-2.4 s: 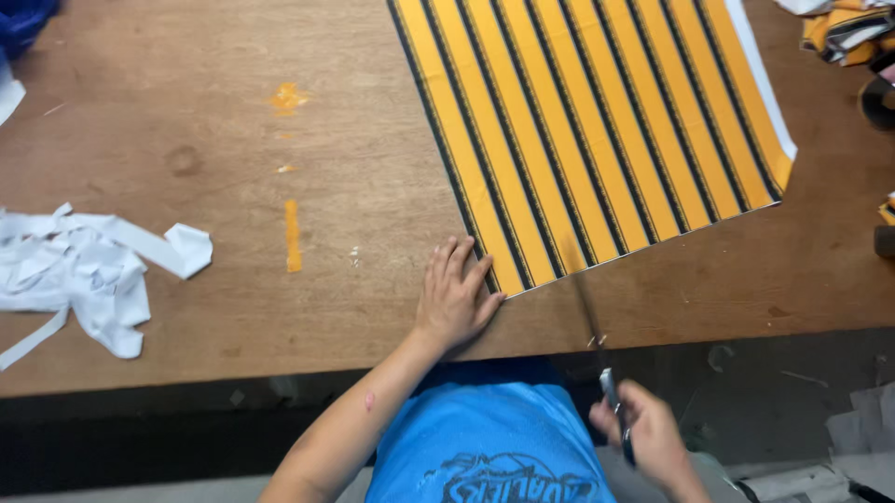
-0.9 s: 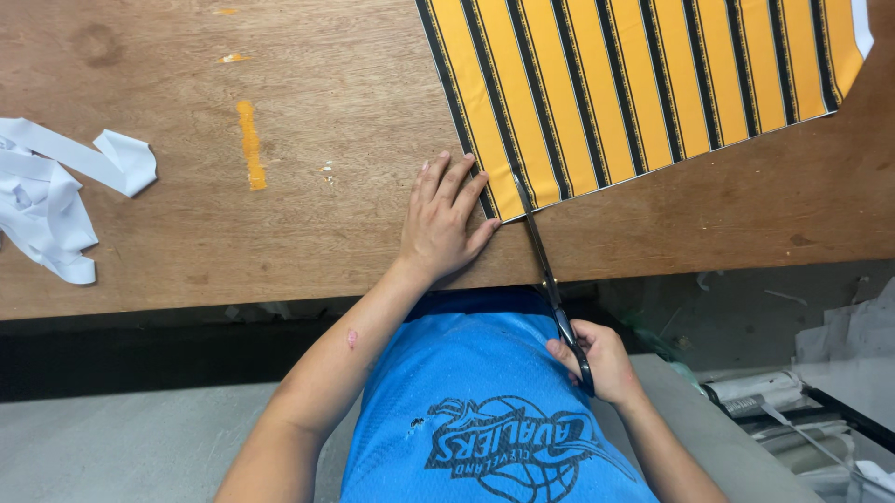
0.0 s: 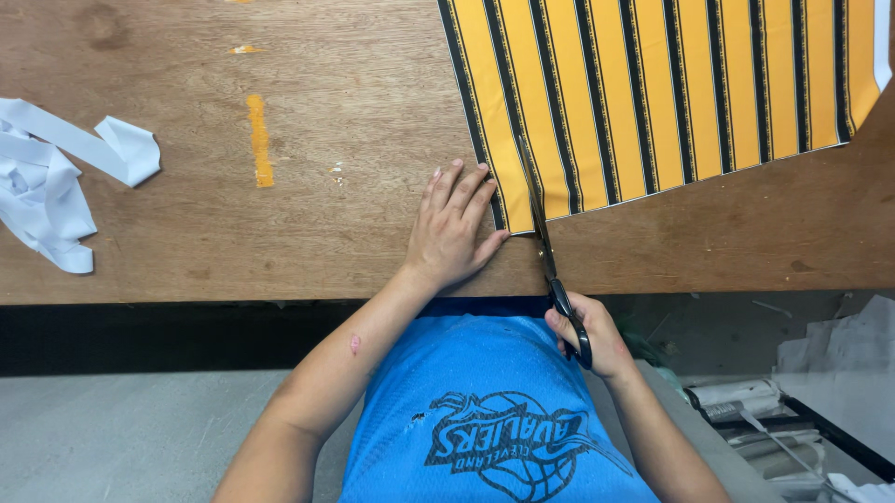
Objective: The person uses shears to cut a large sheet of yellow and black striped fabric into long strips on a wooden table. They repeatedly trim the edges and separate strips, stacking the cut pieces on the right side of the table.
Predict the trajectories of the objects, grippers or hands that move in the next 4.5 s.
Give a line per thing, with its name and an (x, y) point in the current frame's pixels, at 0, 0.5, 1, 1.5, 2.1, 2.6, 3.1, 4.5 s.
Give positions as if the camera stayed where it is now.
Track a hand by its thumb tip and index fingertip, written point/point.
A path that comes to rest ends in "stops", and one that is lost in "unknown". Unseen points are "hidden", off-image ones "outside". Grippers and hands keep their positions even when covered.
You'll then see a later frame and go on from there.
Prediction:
large black-handled shears: (547, 258) (546, 250) (536, 221) (529, 196) (525, 171) (513, 161) (508, 141) (493, 49)
left hand: (505, 234)/(491, 183) (504, 234)/(489, 180) (504, 236)/(489, 181) (502, 233)/(487, 180) (500, 227)/(486, 174) (473, 116)/(451, 43) (475, 112)/(456, 35) (472, 107)/(452, 34)
right hand: (546, 314)/(556, 325) (542, 306)/(554, 320) (527, 274)/(539, 290) (527, 250)/(535, 269) (513, 222)/(528, 243) (510, 218)/(520, 240) (501, 198)/(516, 221) (487, 106)/(499, 138)

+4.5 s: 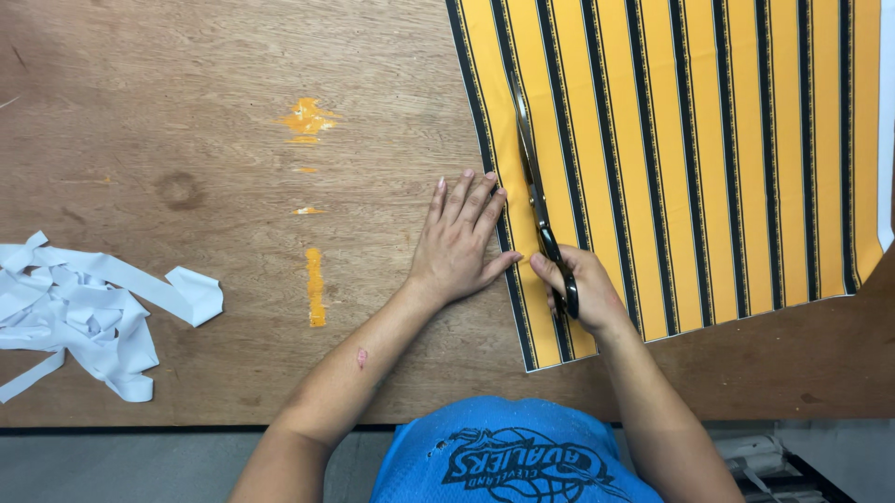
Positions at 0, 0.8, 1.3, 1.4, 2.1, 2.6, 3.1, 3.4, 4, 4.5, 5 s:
large black-handled shears: (537, 200) (532, 170) (525, 132) (525, 134) (525, 113) (523, 99) (519, 83) (513, 48) (510, 44) outside outside
left hand: (518, 256)/(499, 189) (518, 256)/(497, 190) (519, 253)/(498, 185) (519, 254)/(498, 186) (483, 54)/outside (483, 48)/outside (483, 47)/outside (482, 45)/outside (480, 45)/outside (479, 41)/outside (478, 35)/outside
right hand: (533, 257)/(542, 279) (529, 222)/(539, 249) (523, 183)/(533, 215) (520, 185)/(532, 215) (519, 166)/(535, 200) (518, 147)/(532, 181) (511, 137)/(526, 170) (507, 101)/(523, 141) (493, 102)/(514, 135) (496, 29)/(510, 81) (489, 18)/(507, 70)

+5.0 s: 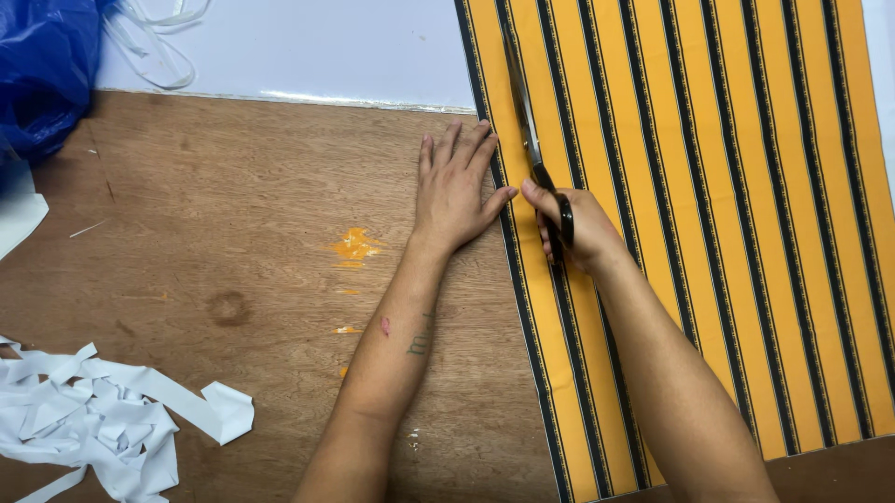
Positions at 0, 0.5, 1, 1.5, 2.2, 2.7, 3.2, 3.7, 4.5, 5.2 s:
large black-handled shears: (533, 148) (523, 108) (520, 86) (519, 61) (514, 31) (512, 29) (514, 25) (667, 394) (662, 442) outside
narrow yellow and black fabric strip: hidden hidden hidden hidden hidden hidden hidden (516, 235) (443, 341) (491, 376)
left hand: (512, 191)/(492, 135) (512, 190)/(490, 133) (513, 188)/(489, 132) (513, 186)/(490, 129) (512, 184)/(489, 126) (513, 185)/(489, 127) (515, 185)/(491, 127) (503, 177)/(492, 166) (446, 377)/(445, 378) (497, 429)/(508, 413)
right hand: (523, 184)/(540, 222) (517, 140)/(539, 181) (516, 115)/(533, 160) (509, 92)/(532, 137) (502, 57)/(524, 105) (498, 59)/(524, 101) (497, 54)/(520, 95) (685, 466)/(657, 474) (639, 498)/(640, 497) outside

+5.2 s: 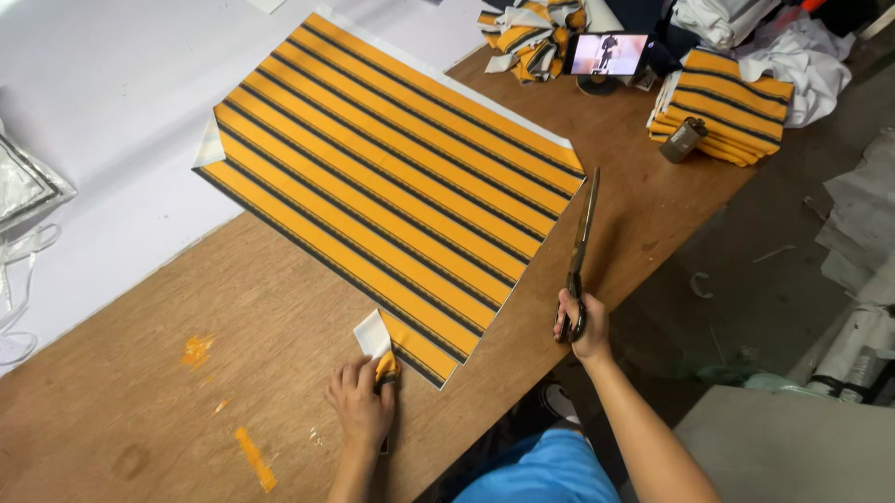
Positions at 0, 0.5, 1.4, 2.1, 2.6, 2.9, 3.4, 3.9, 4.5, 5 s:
large black-handled shears: (578, 258) (581, 248) (573, 240) (579, 206) (622, 218) (625, 210) (572, 249) (579, 356) (557, 350) (565, 351)
yellow and black striped fabric sheet: (396, 189) (396, 189) (396, 189) (415, 160) (441, 181) (469, 191) stops
narrow yellow and black fabric strip: (382, 363) (361, 372) (527, 10) (527, 10) (527, 10) (527, 10) (527, 10) hidden hidden hidden
left hand: (384, 379)/(375, 359) (352, 368)/(352, 362) (470, 54)/(445, 39) (319, 186)/(305, 185) (216, 151)/(180, 151) (337, 256)/(319, 242) (472, 337)/(447, 316) (485, 339)/(449, 318) stops
right hand: (565, 291)/(564, 309) (568, 286)/(566, 301) (594, 282)/(600, 285) (567, 248)/(568, 256) (603, 253)/(605, 270) (608, 249)/(609, 264) (588, 303)/(598, 298) (628, 393)/(641, 391) (593, 386)/(612, 390) (599, 391)/(622, 392)

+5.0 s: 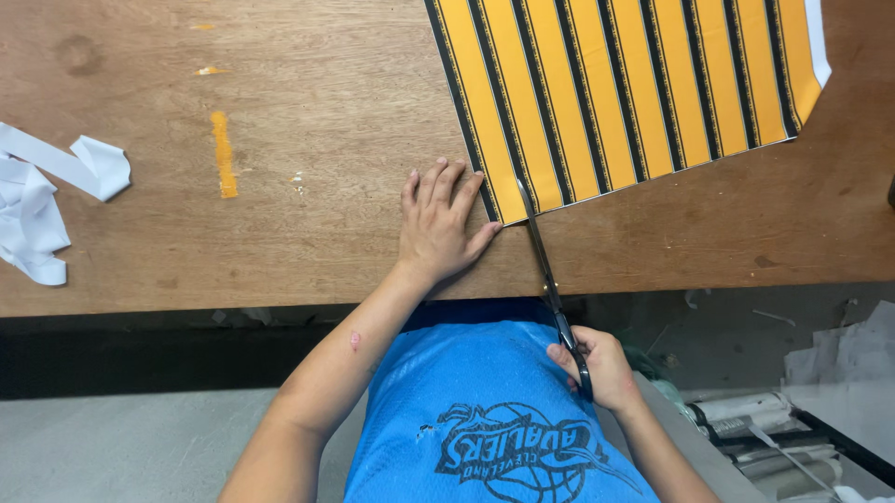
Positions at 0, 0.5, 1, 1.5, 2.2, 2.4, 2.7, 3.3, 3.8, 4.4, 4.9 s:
large black-handled shears: (551, 291) (548, 268) (543, 249) (536, 217) (530, 204) (527, 193) (518, 159) (516, 151) (511, 139) (505, 111) (506, 108)
left hand: (496, 227)/(476, 175) (499, 227)/(479, 175) (497, 228)/(479, 174) (497, 230)/(477, 175) (499, 230)/(478, 175) (498, 231)/(477, 177) (496, 230)/(477, 177) (495, 225)/(476, 171) (483, 145)/(458, 74) (485, 138)/(459, 62) (486, 136)/(460, 59)
right hand: (547, 348)/(563, 361) (548, 327)/(557, 338) (537, 307)/(554, 324) (536, 272)/(545, 292) (524, 263)/(542, 282) (527, 244)/(538, 268) (518, 212)/(531, 238) (515, 202)/(529, 228) (513, 194)/(525, 220) (500, 165)/(516, 193) (499, 161)/(516, 188)

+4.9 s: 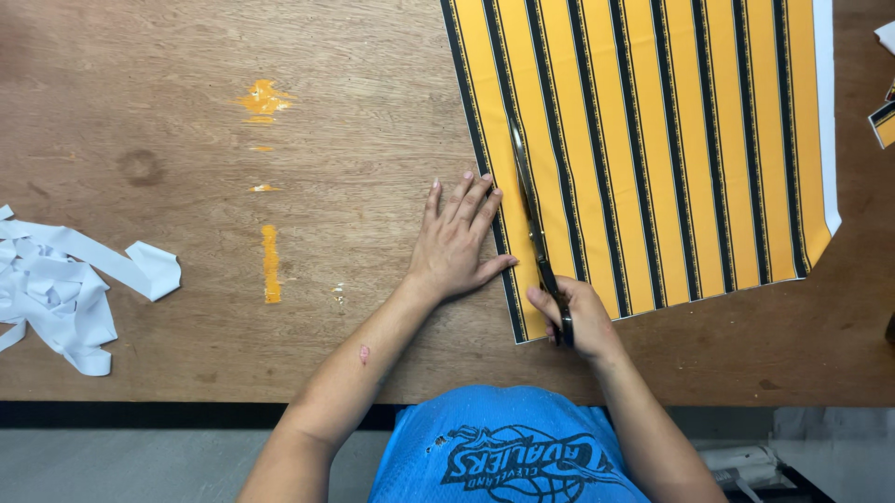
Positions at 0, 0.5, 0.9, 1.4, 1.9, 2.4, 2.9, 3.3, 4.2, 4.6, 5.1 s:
large black-handled shears: (536, 235) (523, 178) (522, 179) (512, 125) (516, 121) (516, 83) (510, 81) (504, 44) (499, 9) outside outside
left hand: (516, 262)/(495, 191) (512, 260)/(492, 190) (511, 258)/(491, 186) (511, 257)/(490, 185) (498, 173)/(480, 111) (490, 80)/(464, 6) (487, 75)/(461, 1) (487, 75)/(460, 2) (488, 69)/outside stops
right hand: (527, 288)/(541, 309) (523, 228)/(536, 256) (515, 227)/(529, 253) (510, 169)/(522, 203) (513, 165)/(528, 198) (508, 127)/(526, 165) (497, 131)/(520, 161) (499, 83)/(515, 126) (496, 48)/(511, 96) (489, 0)/(507, 55) (485, 0)/(504, 48)

